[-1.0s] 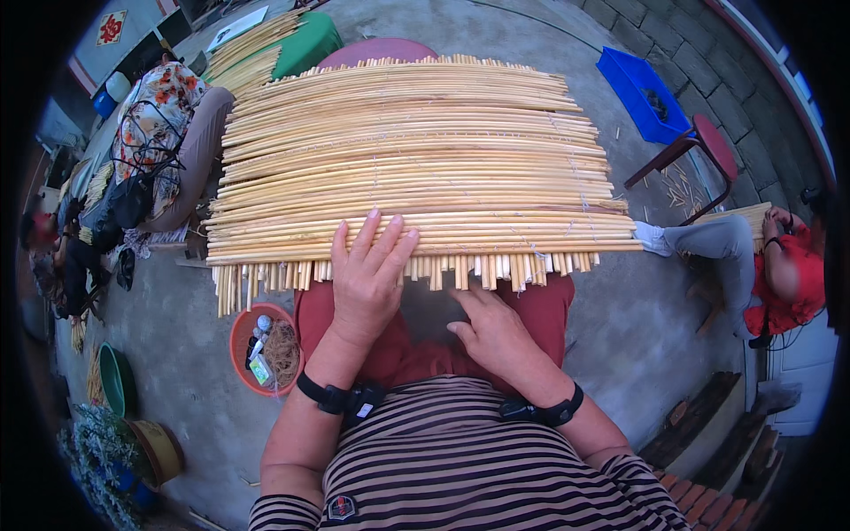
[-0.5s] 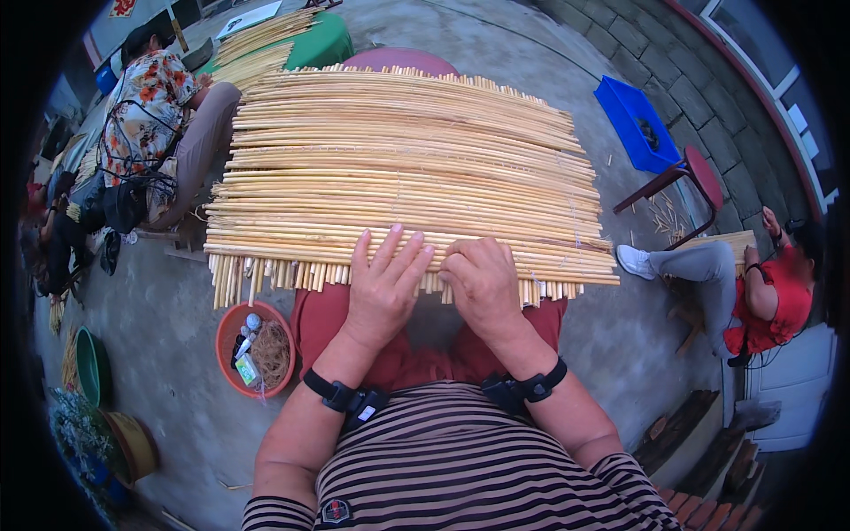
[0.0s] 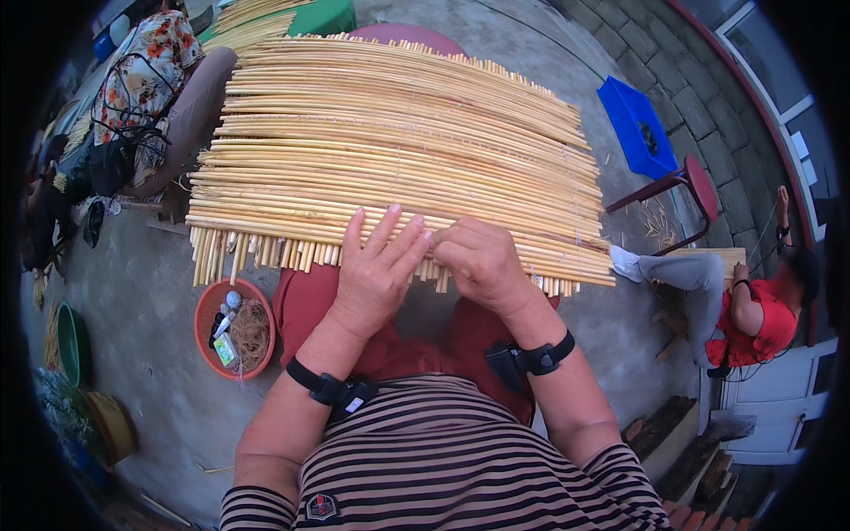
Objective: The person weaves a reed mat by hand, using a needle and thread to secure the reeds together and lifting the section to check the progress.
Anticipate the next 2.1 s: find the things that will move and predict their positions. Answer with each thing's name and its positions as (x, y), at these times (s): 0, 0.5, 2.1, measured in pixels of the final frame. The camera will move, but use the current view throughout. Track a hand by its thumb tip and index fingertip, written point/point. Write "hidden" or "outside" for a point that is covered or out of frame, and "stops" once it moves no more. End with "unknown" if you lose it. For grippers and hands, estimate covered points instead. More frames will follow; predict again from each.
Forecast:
sewing needle with thread: hidden (467, 218) (540, 181)
left hand: (404, 258)/(426, 233) (399, 260)/(425, 232) (410, 243)/(404, 231)
right hand: (441, 255)/(437, 252) (483, 206)/(483, 209) (538, 197)/(529, 201)

